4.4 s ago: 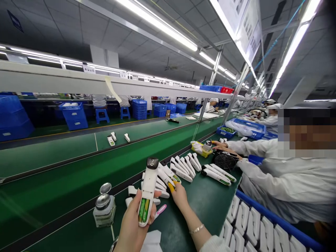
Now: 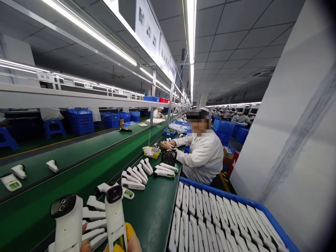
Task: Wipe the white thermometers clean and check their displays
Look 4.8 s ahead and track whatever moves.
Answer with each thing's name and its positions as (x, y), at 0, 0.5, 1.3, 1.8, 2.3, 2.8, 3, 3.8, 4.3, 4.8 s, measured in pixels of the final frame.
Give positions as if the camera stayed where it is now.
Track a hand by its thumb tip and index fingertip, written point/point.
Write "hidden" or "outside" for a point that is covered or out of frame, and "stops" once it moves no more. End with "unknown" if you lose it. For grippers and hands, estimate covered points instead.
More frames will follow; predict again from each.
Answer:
white infrared thermometer: hidden hidden (108, 232) (111, 238) (109, 243) (110, 249) (106, 247) outside (111, 251) (111, 249)

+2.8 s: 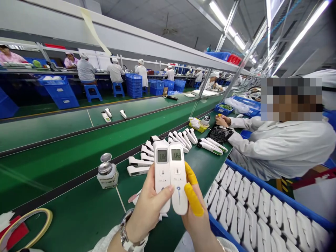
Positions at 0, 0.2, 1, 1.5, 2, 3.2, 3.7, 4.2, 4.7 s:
white infrared thermometer: (163, 176) (163, 174) (164, 176) (167, 177) (172, 177) (143, 166) (139, 164) (158, 168) (168, 174)
white infrared thermometer: (178, 178) (178, 176) (180, 180) (180, 180) (182, 179) (153, 168) (149, 166) (168, 170) (176, 179)
white wiping cloth: (160, 216) (160, 216) (160, 216) (160, 216) (160, 216) (160, 216) (146, 205) (168, 181) (182, 173)
left hand: (173, 182)/(160, 159) (174, 181)/(161, 157) (174, 183)/(165, 161) (164, 172)/(162, 158) (176, 182)/(168, 160) (161, 175)/(149, 155) (156, 170)/(143, 149) (171, 188)/(152, 152) (175, 198)/(161, 158)
right hand: (186, 181)/(181, 163) (173, 176)/(175, 154) (189, 169)/(182, 166) (184, 168)/(180, 159) (184, 171)/(181, 158) (175, 183)/(176, 169) (143, 211)/(138, 205) (177, 183)/(171, 173) (188, 182)/(174, 175)

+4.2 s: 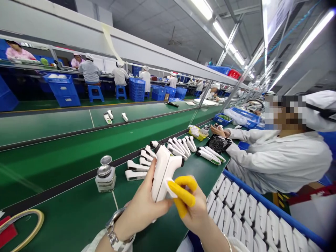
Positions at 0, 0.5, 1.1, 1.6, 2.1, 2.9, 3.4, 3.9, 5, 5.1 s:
white infrared thermometer: (159, 175) (168, 182) (168, 183) (166, 182) (168, 182) (166, 186) hidden hidden (169, 187) (169, 188)
white infrared thermometer: (169, 178) (175, 187) (177, 189) (175, 187) (177, 187) (173, 191) hidden hidden (178, 191) (178, 191)
white wiping cloth: (170, 189) (183, 182) (177, 200) (176, 200) (181, 190) (183, 189) (185, 183) (194, 180) (181, 212) (182, 211)
left hand: (171, 197)/(153, 158) (174, 207)/(162, 164) (175, 207)/(164, 166) (172, 204)/(164, 165) (172, 204)/(165, 167) (171, 196)/(164, 168) unknown
right hand: (177, 192)/(172, 181) (187, 191)/(175, 183) (189, 193)/(178, 186) (187, 191)/(175, 184) (189, 191)/(177, 185) (189, 191)/(179, 185) (188, 189)/(178, 181) (195, 184)/(184, 177) (183, 182)/(174, 177) (183, 181)/(173, 176)

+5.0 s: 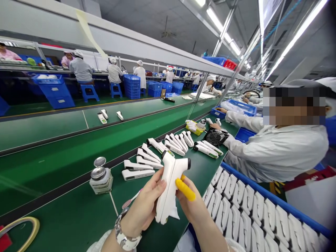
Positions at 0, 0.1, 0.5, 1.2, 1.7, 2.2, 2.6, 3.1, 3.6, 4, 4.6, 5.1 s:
white infrared thermometer: (164, 185) (165, 186) (167, 186) (164, 187) (165, 189) (165, 190) (168, 195) (162, 183) (167, 185) (167, 186) (141, 175) (126, 174)
white infrared thermometer: (173, 189) (173, 189) (177, 188) (181, 184) (178, 190) (180, 191) (186, 197) (189, 186) (188, 183) (185, 183) (161, 200) (157, 206)
white wiping cloth: (174, 212) (175, 211) (177, 214) (176, 214) hidden hidden hidden (174, 209) (173, 211) (171, 206) (164, 190) (166, 189)
left hand: (166, 178)/(167, 168) (166, 179)/(166, 168) (172, 185)/(166, 170) (175, 189)/(166, 171) (172, 185)/(171, 168) (166, 184)/(170, 165) (168, 193)/(174, 172) (156, 172)/(161, 163) (164, 182)/(164, 165) (165, 184)/(166, 166) (138, 168)/(144, 161) (123, 165)/(132, 158)
right hand: (177, 180)/(169, 175) (177, 179)/(168, 174) (181, 181)/(173, 172) (181, 178)/(177, 172) (181, 176)/(174, 171) (188, 179)/(180, 171) (194, 192)/(186, 180) (199, 172)/(185, 171) (197, 177)/(192, 169) (194, 178)/(191, 168) (168, 206)/(163, 202) (164, 207)/(158, 204)

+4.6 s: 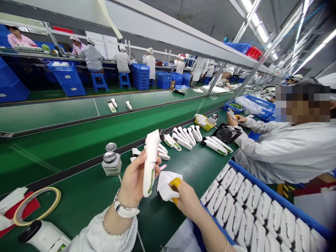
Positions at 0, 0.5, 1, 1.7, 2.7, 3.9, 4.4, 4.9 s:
white infrared thermometer: (151, 162) (137, 159) (163, 183) (168, 189) (166, 189) (164, 177) (146, 173) (144, 177)
white infrared thermometer: (167, 188) (162, 193) (207, 204) (190, 210) hidden (172, 145) (107, 156) (128, 165)
white wiping cloth: (171, 179) (171, 179) (180, 172) (173, 178) hidden (157, 155) (118, 168) (134, 164)
left hand: (148, 155)/(154, 149) (135, 151)/(143, 146) (166, 171)/(166, 154) (175, 183)/(169, 157) (170, 181)/(172, 160) (156, 184)/(157, 155) (133, 189)/(146, 153) (142, 162)/(145, 149)
right hand: (174, 194)/(169, 190) (169, 194)/(163, 191) (188, 183)/(187, 173) (187, 174)/(187, 166) unknown

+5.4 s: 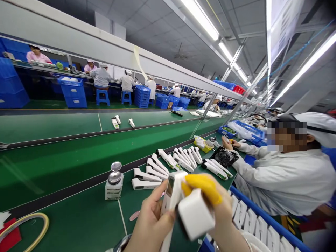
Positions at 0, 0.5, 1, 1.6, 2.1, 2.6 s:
white infrared thermometer: (171, 209) (169, 214) (165, 209) (161, 200) (158, 199) (163, 206)
white infrared thermometer: (196, 215) (222, 190) (222, 199) (187, 205) (184, 207) (192, 212)
white wiping cloth: (182, 183) (199, 180) (192, 198) (171, 218) (170, 218) (177, 222)
left hand: (179, 204)/(166, 180) (171, 198)/(172, 180) (166, 195)/(173, 182) (161, 181)/(160, 171) (165, 187)/(167, 183) (163, 188)/(173, 178)
right hand: (192, 196)/(186, 191) (200, 178)/(206, 169) (197, 185)/(201, 181) (194, 182)/(179, 183) (185, 183)/(171, 185) (193, 190)/(181, 187)

